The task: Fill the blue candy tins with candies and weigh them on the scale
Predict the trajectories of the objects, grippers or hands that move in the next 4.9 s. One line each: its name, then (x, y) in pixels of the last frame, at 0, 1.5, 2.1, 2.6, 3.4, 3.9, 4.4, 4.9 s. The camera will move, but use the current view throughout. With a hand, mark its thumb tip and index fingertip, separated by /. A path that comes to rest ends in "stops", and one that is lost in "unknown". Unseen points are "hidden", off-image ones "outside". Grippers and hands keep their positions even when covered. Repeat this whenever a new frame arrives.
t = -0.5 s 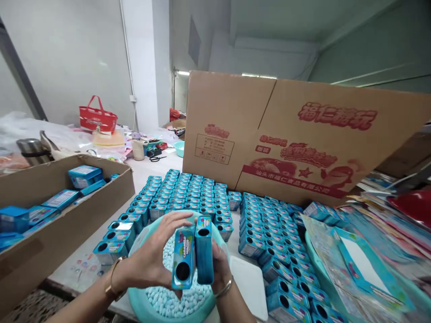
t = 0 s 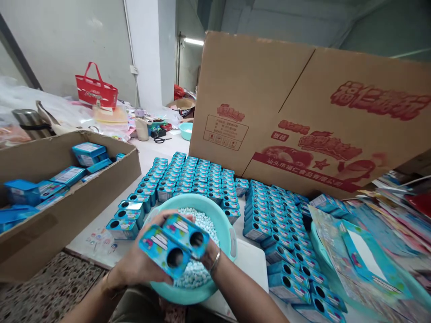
pair of blue candy tins: (174, 244) (187, 236) (186, 220) (189, 219) (180, 248) (187, 229) (185, 215) (188, 218)
handful of pale blue candies: hidden (198, 230) (198, 216) (199, 217) (195, 220) (193, 221) (195, 214) (198, 215)
left hand: (170, 273)/(176, 216) (186, 250)/(191, 228) (191, 230)/(185, 207) (191, 233)/(186, 210) (176, 258)/(189, 243) (186, 239)/(186, 216) (189, 229)/(184, 207) (189, 232)/(188, 208)

